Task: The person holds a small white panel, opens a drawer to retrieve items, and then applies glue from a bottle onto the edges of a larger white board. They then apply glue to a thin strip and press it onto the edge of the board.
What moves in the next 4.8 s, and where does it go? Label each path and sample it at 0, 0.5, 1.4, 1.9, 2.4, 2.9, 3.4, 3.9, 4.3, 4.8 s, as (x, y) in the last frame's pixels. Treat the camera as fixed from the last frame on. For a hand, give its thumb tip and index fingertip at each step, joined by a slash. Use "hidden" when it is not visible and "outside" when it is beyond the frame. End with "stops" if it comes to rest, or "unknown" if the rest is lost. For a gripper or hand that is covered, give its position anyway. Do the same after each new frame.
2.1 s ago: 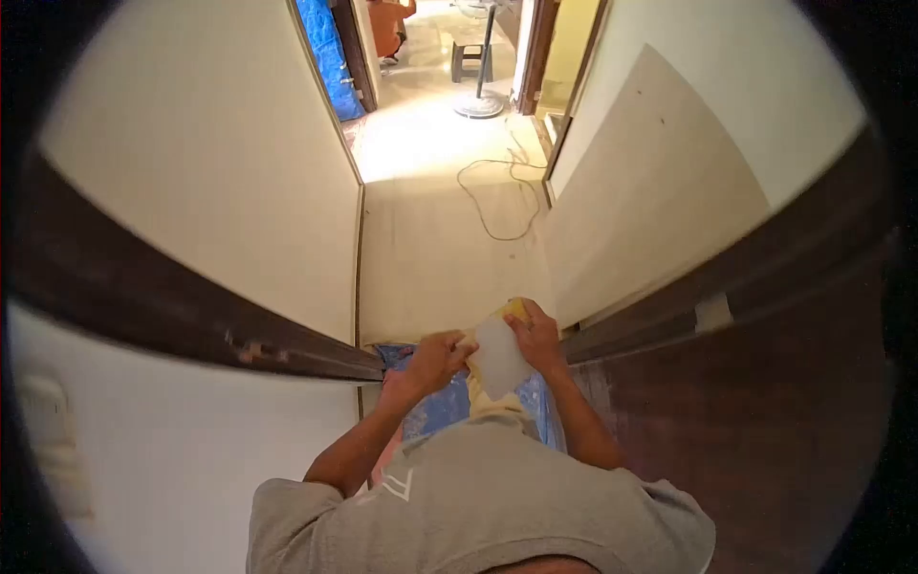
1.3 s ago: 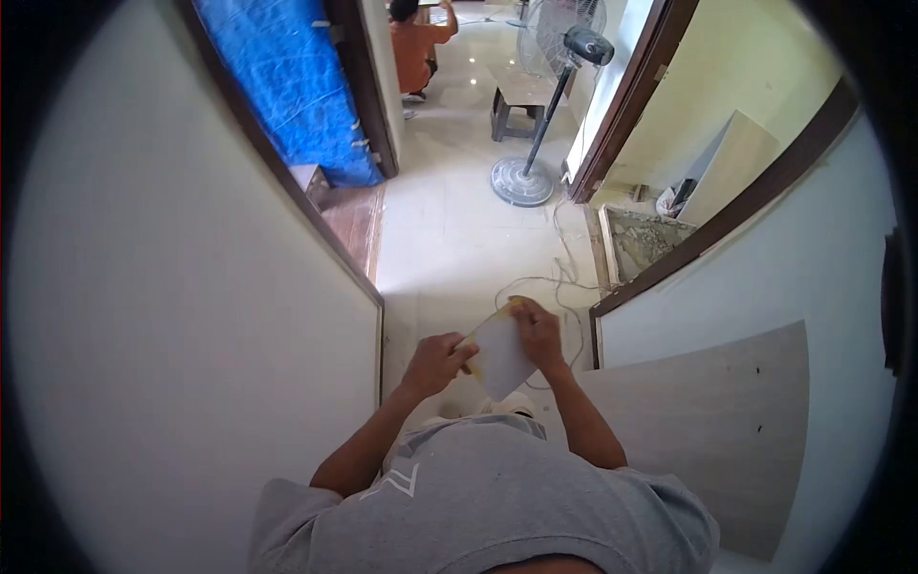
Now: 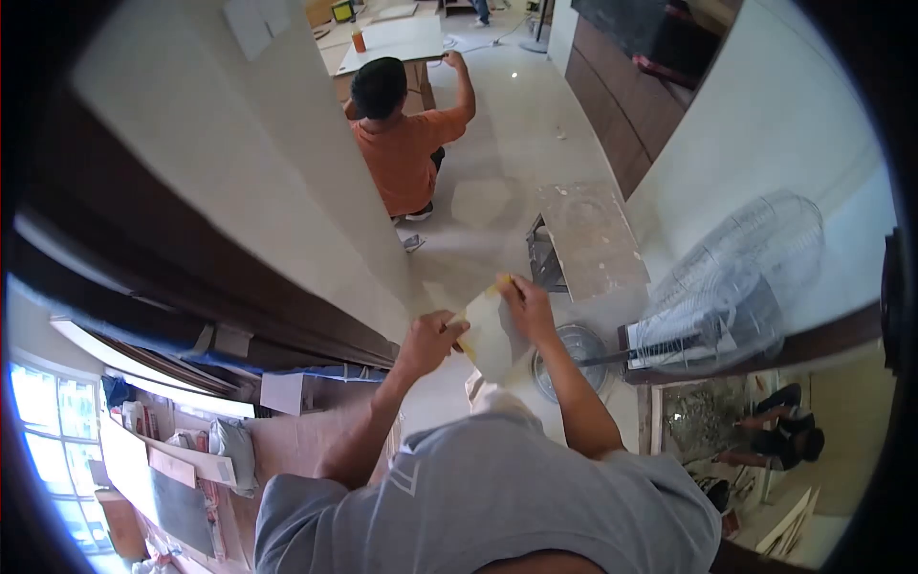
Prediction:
small white panel with yellow-stained edges: (491, 333) (462, 161) (510, 34) (522, 7) outside outside outside outside outside outside
left hand: (465, 324)/(461, 330) (439, 160)/(441, 172) (497, 31)/(496, 39) outside/(510, 1) outside outside outside outside outside outside
right hand: (504, 280)/(503, 277) (460, 129)/(458, 136) (510, 26)/(508, 30) (531, 5)/(531, 10) outside outside outside outside outside outside

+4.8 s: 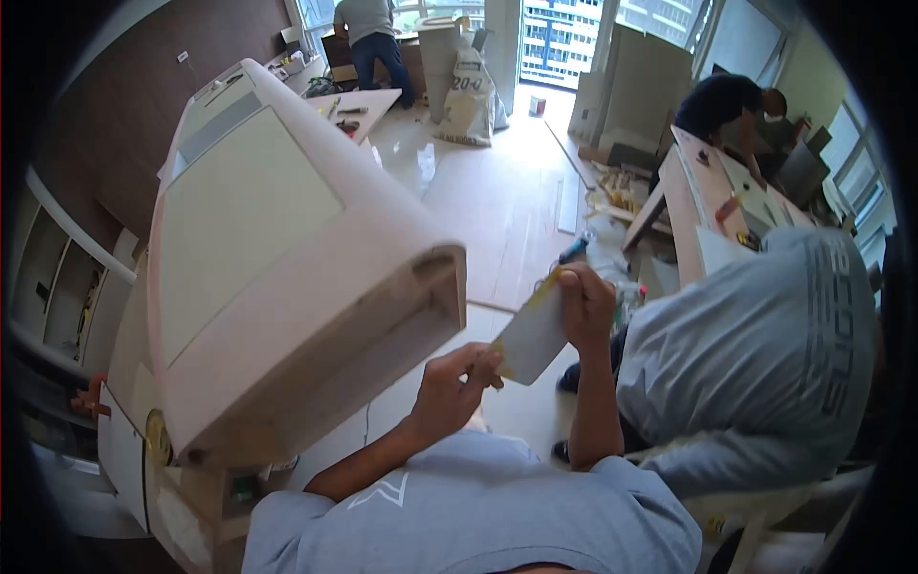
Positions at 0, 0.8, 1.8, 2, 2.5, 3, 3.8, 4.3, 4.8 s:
small white panel with yellow-stained edges: (532, 331) (499, 117) (474, 70) (462, 64) (433, 51) (396, 46) (337, 53) (311, 53) (296, 61)
left hand: (499, 359)/(500, 358) (498, 150)/(494, 161) (464, 65)/(456, 75) (455, 63)/(447, 71) (427, 52)/(423, 59) (393, 48)/(389, 46) (323, 51)/(322, 54) (307, 48)/(308, 51) (289, 57)/(289, 62)
right hand: (563, 270)/(558, 275) (490, 78)/(489, 95) (480, 54)/(481, 60) (468, 48)/(469, 54) (431, 39)/(431, 43) (387, 41)/(390, 44) (333, 53)/(335, 58) (311, 51)/(316, 53) (295, 59)/(299, 62)

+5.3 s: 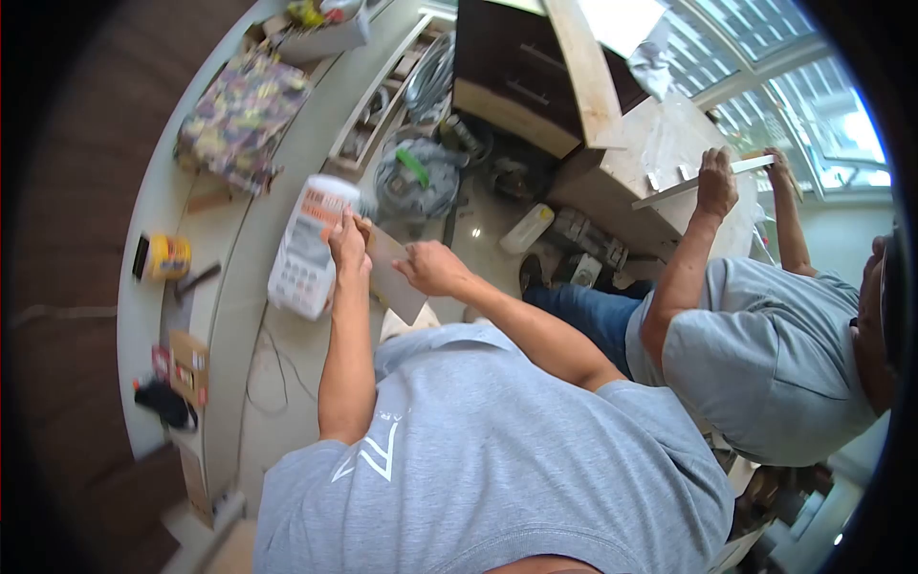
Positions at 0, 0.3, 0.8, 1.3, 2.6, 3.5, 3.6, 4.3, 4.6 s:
small white panel with yellow-stained edges: (392, 274) (353, 192) (423, 155) (512, 104) (435, 171) (393, 211) (390, 211) (388, 208) (393, 202)
dark wooden drawer of plumbing parts: (526, 92) (526, 92) (526, 92) (530, 93) (493, 152) stops
left hand: (341, 212)/(356, 221) (319, 149)/(321, 155) (241, 97)/(248, 101) (357, 230)/(355, 242) (420, 182)/(412, 196) (387, 216)/(375, 232) (385, 217)/(372, 234) (384, 217)/(375, 231) (388, 210)/(379, 222)
right hand: (394, 262)/(411, 264) (349, 182)/(362, 186) (436, 147)/(441, 152) (519, 108)/(523, 102) (446, 153)/(448, 162) (514, 99)/(517, 89) (505, 106)/(507, 100) (493, 113)/(502, 98) (538, 169)/(548, 167)

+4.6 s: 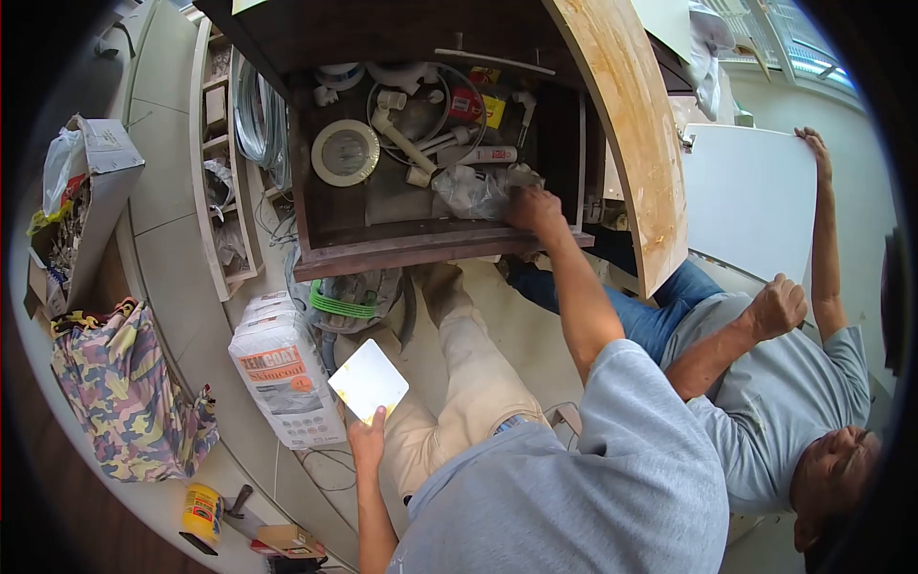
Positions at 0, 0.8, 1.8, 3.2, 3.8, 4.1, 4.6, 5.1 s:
small white panel with yellow-stained edges: (369, 382) (377, 379) (372, 400) (367, 404) (369, 402) (374, 400) stops
dark wooden drawer of plastic bags: (495, 59) (495, 59) (425, 93) (412, 230) stops
clear plastic bag: (485, 192) (456, 196) stops
blue plastic bag: hidden hidden hidden (428, 111) (303, 105) (294, 140) stops
red plastic bag: hidden hidden hidden (397, 73) (397, 73) (469, 90) (434, 123) (404, 65)
left hand: (381, 410)/(377, 417) (390, 406)/(388, 417) (389, 423)/(386, 437) (384, 430)/(382, 431) (386, 428)/(384, 431) (391, 426)/(388, 430) stops
right hand: (507, 210)/(514, 191) (469, 126)/(479, 102) (472, 155)/(488, 110) (484, 100)/(489, 105) (360, 128)/(351, 46) (370, 121)/(379, 46) (415, 170)/(411, 111) (393, 131)/(366, 75)

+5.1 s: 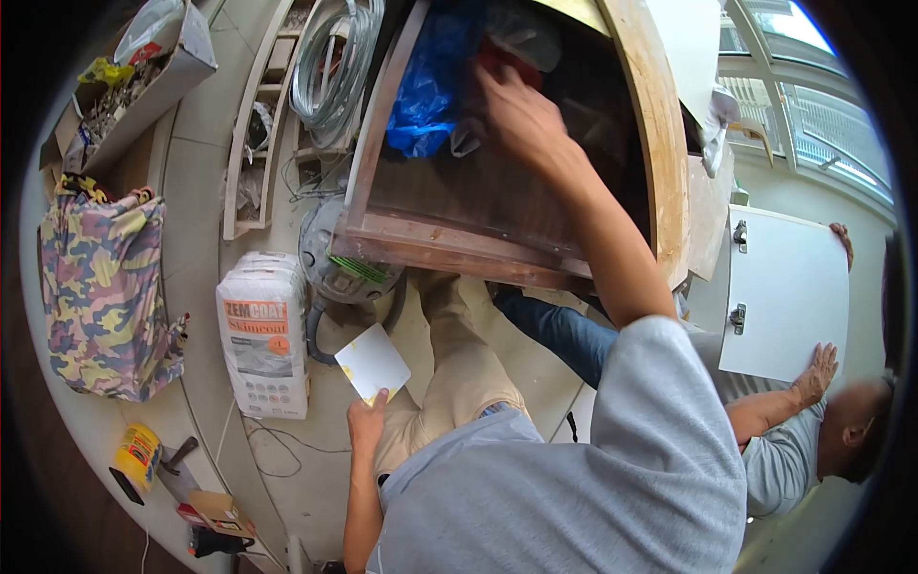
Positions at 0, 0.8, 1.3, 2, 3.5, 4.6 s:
small white panel with yellow-stained edges: (372, 364) (364, 360) (373, 358) (387, 353) stops
dark wooden drawer of plumbing parts: (452, 263) (452, 263) (452, 263) (493, 112) (502, 108) (502, 108)
dark wooden drawer of plastic bags: (473, 194) (517, 98) (560, 86) stops
drawer with light wood front: hidden hidden hidden (449, 115) (446, 169) (441, 188)
small dark tape roll: hidden (533, 150) (471, 279) (519, 150) (441, 203) hidden
left hand: (383, 391)/(378, 396) (375, 388)/(367, 399) (384, 383)/(377, 392) (395, 374)/(386, 387) stops
right hand: (487, 111)/(483, 63) (514, 134)/(538, 125) (458, 273)/(458, 269) (507, 146)/(517, 133) (446, 188)/(443, 188) (378, 162)/(383, 157)

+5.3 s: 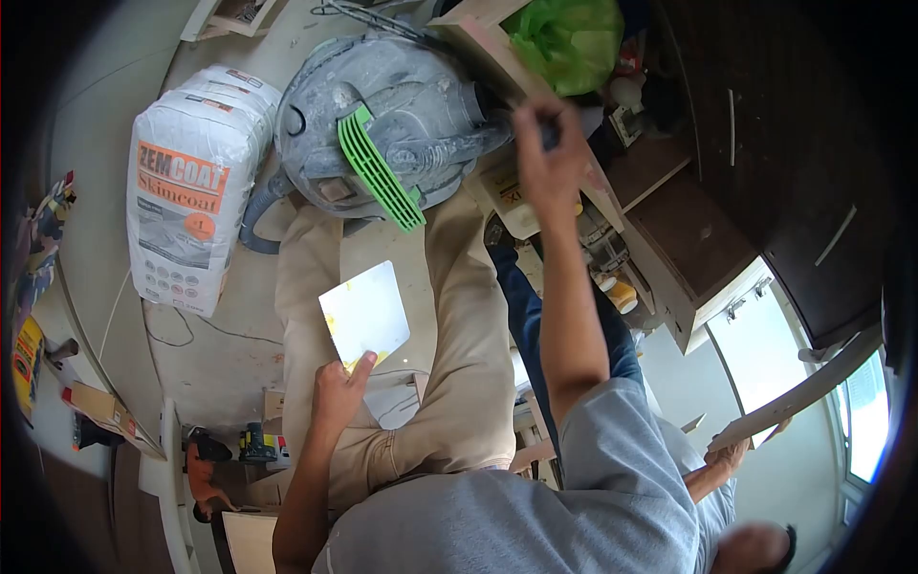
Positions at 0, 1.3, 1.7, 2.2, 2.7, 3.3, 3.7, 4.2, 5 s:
small white panel with yellow-stained edges: (364, 316) (427, 356) (370, 388) (557, 416) (582, 380) (365, 356) (382, 313) (430, 383) (409, 371)
drawer with light wood front: (552, 122) (667, 117) stops
left hand: (370, 356)/(362, 370) (395, 416)/(366, 399) (344, 427)/(304, 398) (547, 442)/(520, 417) (575, 397)/(549, 380) (354, 378)/(329, 359) (366, 340)/(340, 316) (423, 406)/(389, 382) (405, 388)/(376, 371)
right hand: (522, 117)/(535, 99) (514, 330)/(516, 318) (464, 416)/(465, 407) (492, 428)/(488, 425) (486, 436)/(481, 437) (489, 439)/(484, 439) (488, 428)/(485, 428) (482, 429)/(478, 427) (485, 441)/(480, 440)

